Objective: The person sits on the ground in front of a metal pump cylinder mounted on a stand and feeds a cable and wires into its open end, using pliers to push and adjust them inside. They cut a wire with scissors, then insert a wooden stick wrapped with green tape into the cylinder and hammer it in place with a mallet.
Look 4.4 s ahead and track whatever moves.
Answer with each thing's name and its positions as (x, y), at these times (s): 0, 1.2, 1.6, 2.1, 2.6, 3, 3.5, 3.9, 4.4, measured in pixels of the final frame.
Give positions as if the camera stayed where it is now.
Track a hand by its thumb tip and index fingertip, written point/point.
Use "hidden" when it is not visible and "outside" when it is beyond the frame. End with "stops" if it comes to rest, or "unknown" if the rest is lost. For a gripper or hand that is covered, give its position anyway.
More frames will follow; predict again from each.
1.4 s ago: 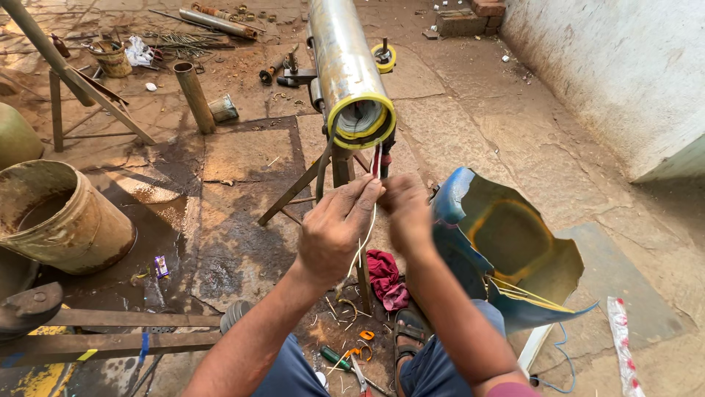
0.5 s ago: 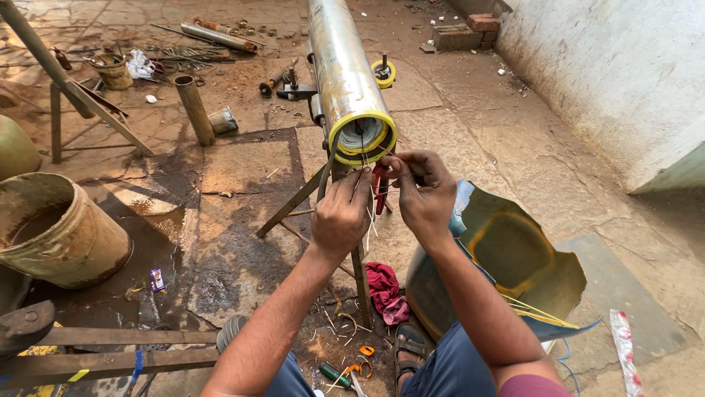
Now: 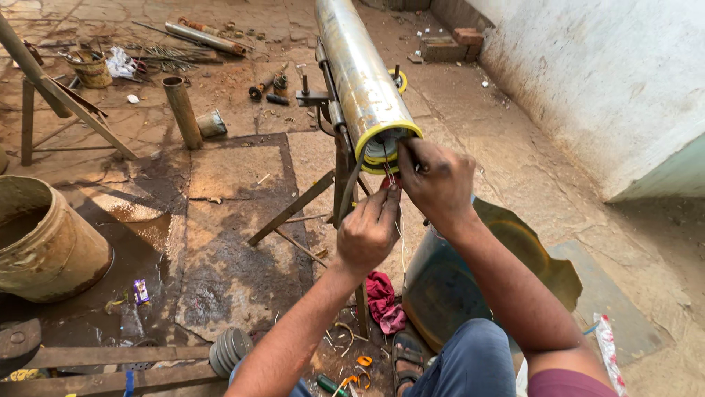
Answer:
thin white strips: (400, 226) (389, 250) (384, 248) (397, 299) hidden hidden hidden hidden hidden
thin pink wire: hidden (427, 210) (432, 206) (428, 215) (402, 185) (446, 262) (375, 219) (378, 225) (399, 200)
left hand: (392, 202)/(394, 185) (383, 210)/(391, 240) (383, 258)/(387, 289) (405, 233)/(375, 200) (362, 189)/(380, 201) (400, 239)/(403, 253) (357, 213)/(370, 229) (364, 217)/(369, 235) (377, 172)/(382, 185)
right hand: (400, 146)/(405, 146) (395, 166)/(398, 157) (395, 174)/(385, 168) (391, 181)/(393, 166) (383, 153)/(392, 140) (374, 141)/(379, 129) (373, 149)/(375, 152) (394, 153)/(394, 151) (402, 164)/(392, 148)

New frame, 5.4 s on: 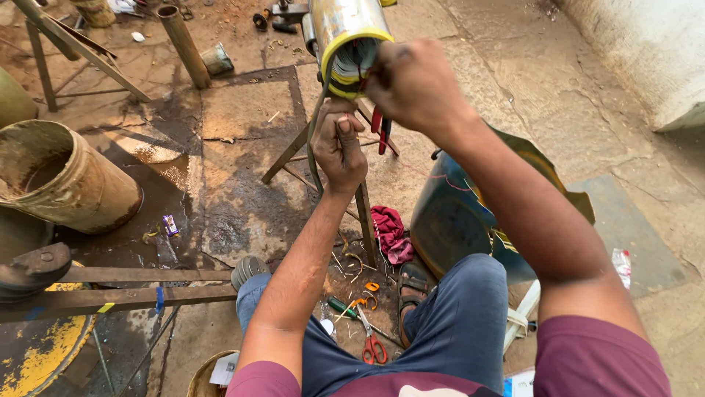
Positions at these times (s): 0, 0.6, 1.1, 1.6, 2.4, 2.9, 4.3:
red-handled pliers: (381, 127) (381, 127) (378, 111) (452, 104) (399, 138) (367, 156) (354, 111)
thin pink wire: (424, 173) (438, 203) (359, 170) (355, 133) (456, 183) stops
left hand: (344, 118)/(355, 129) (400, 176)/(388, 183) (355, 195)/(357, 186) (365, 95)/(353, 99) (328, 77)/(309, 81) (317, 72)/(322, 78) (343, 69)/(333, 64)
right hand: (371, 79)/(381, 77) (362, 67)/(377, 68) (356, 137)/(373, 126) (419, 126)/(433, 97) (398, 185)/(382, 155) (394, 207)/(359, 173) (372, 173)/(356, 153)

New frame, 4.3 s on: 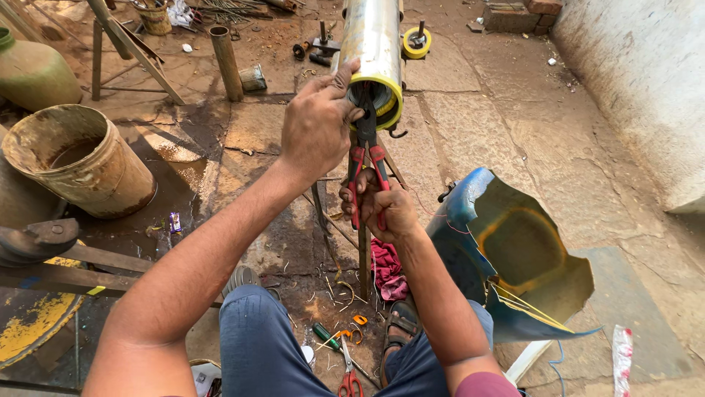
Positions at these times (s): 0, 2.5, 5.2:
red-handled pliers: (366, 149) (403, 151) (403, 151)
orange-handled scissors: (349, 371) (349, 371) (350, 385)
thin pink wire: (454, 229) (433, 259) (462, 288)
left hand: (361, 111)/(353, 105) (354, 251)/(347, 238) unknown
right hand: (375, 209)/(362, 187) (384, 113)/(385, 86) (338, 351)/(343, 349)

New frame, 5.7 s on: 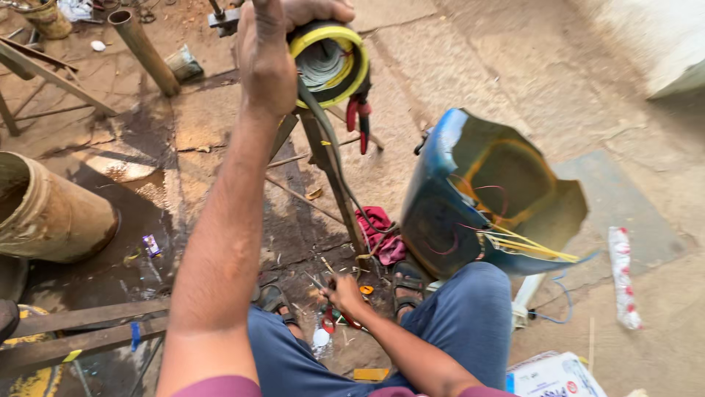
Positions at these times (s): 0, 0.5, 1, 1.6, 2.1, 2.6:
orange-handled scissors: (334, 302) (405, 284) (367, 285) (446, 281) (435, 218) (355, 146)
left hand: (261, 3)/(340, 17) (361, 269)/(360, 265) (364, 292)/(357, 299) (300, 167)/(298, 178) (308, 44)/outside (308, 47)/outside
right hand: (319, 289)/(327, 281) (396, 254)/(407, 247) (377, 314)/(370, 256) (431, 200)/(426, 175) (402, 130)/(390, 113) (380, 129)/(365, 103)

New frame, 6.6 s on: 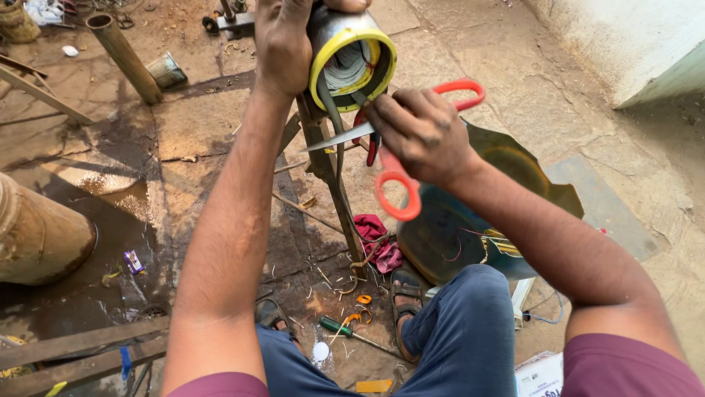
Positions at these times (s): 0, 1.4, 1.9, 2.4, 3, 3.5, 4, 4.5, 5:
orange-handled scissors: (391, 130) (374, 116) (375, 98) (410, 181) (347, 329) (352, 341) stops
pair of thin white strips: hidden hidden hidden hidden hidden hidden hidden (339, 284) (348, 247)
right hand: (379, 133)/(368, 102) (371, 117)/(362, 93) (357, 89)/(385, 30) (405, 169)/(408, 160) (337, 323)/(334, 311) (360, 283)/(364, 261) (358, 301)/(365, 298) (344, 325)/(339, 315) (357, 248)/(357, 243)

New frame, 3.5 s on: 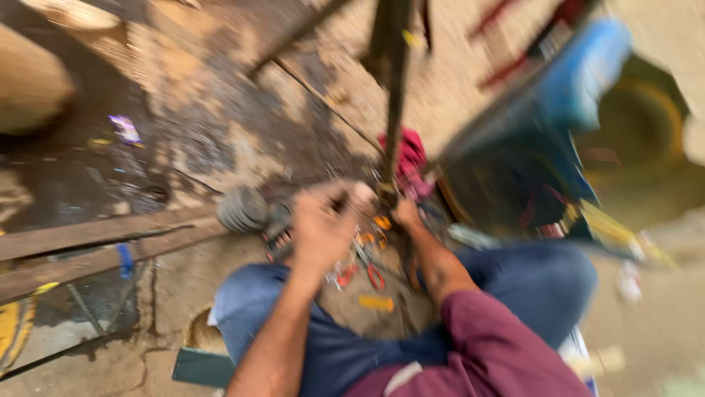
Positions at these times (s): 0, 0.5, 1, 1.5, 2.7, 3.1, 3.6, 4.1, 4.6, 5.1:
pair of thin white strips: hidden hidden (377, 222) (392, 176) (423, 182) (430, 195) (419, 204) (426, 221) (414, 226) (560, 213)
left hand: (366, 190)/(365, 195) (375, 172)/(369, 167) (393, 179)/(395, 171) (391, 177)/(379, 166) (404, 206)/(404, 211) (410, 216)/(408, 216) (398, 227)/(402, 213) (427, 250)/(436, 228) (414, 227)/(428, 218) (545, 194)/(619, 180)
right hand: (384, 207)/(392, 185) (379, 228)/(387, 226) (370, 262)/(366, 251) (402, 179)/(402, 172) (409, 200)/(406, 197) (464, 173)/(452, 170) (451, 176)/(447, 175) (459, 177)/(454, 182) (519, 201)/(525, 171) (533, 198)/(544, 179)

